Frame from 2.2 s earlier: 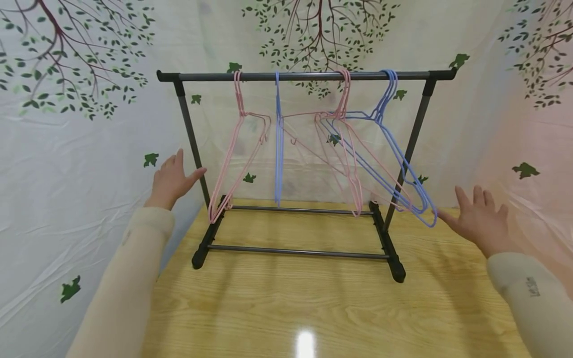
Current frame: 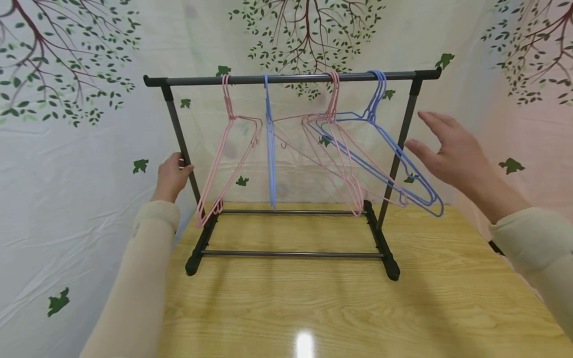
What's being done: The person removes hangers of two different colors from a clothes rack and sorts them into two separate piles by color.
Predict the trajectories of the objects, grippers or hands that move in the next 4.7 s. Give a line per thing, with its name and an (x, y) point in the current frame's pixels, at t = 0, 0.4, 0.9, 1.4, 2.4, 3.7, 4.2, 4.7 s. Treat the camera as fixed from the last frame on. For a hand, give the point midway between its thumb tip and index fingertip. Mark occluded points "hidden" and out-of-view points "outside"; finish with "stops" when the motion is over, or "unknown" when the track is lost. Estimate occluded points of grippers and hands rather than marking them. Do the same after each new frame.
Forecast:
right hand: (413, 125) (386, 131) (367, 141) (361, 152) (363, 158) (365, 153) (363, 155) (358, 141)

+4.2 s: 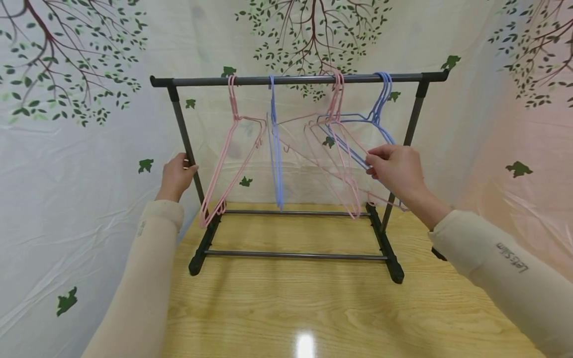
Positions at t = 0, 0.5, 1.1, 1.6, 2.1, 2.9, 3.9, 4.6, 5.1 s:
pink wire hanger: (336, 161) (336, 161) (332, 159) (331, 157) (333, 154) (350, 159) (437, 126) hidden hidden
right hand: (368, 157) (363, 143) (340, 158) (344, 157) (346, 153) (366, 171) (473, 165) unknown

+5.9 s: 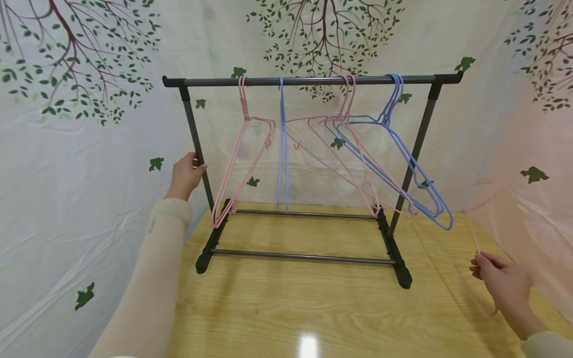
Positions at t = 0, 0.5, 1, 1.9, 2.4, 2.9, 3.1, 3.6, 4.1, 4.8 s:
pink wire hanger: (458, 244) (454, 260) (456, 264) (458, 259) stops
right hand: (476, 255) (475, 269) (483, 270) (502, 171) (449, 133) (391, 149) (381, 155) (372, 165) (368, 169) (367, 166)

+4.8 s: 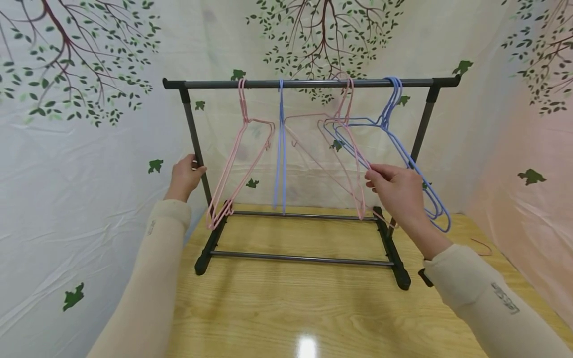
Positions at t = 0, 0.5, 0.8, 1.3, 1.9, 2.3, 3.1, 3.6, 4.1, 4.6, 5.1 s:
pink wire hanger: (343, 160) (348, 161) (349, 161) (346, 167) (349, 187) (363, 194) (433, 155) (503, 135) (539, 141) (519, 200) (475, 241)
right hand: (367, 168) (372, 171) (372, 172) (368, 184) (376, 210) (402, 234) (476, 220) (538, 190) (568, 193) (536, 226) (494, 255)

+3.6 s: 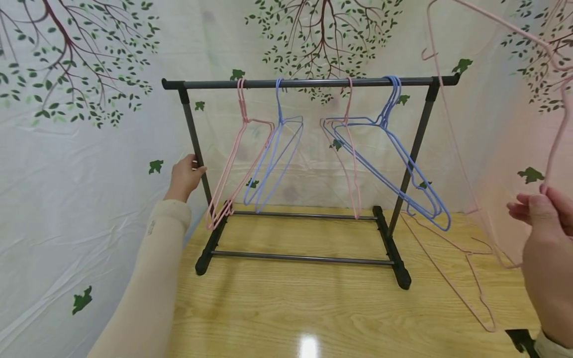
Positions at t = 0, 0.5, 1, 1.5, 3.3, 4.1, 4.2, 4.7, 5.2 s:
pink wire hanger: (501, 134) (538, 141) (520, 200) (476, 240) (463, 278) stops
right hand: (536, 189) (567, 192) (535, 225) (493, 254) (495, 286) (507, 233) (509, 224) (500, 179) (461, 148)

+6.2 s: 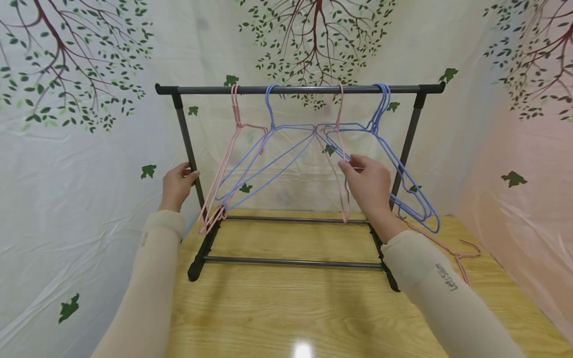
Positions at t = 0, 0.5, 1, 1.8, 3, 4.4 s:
pink wire hanger: (337, 169) (340, 167) (344, 164) (346, 155) (371, 163) (533, 132)
right hand: (344, 158) (345, 163) (351, 159) (353, 156) (395, 181) (535, 176)

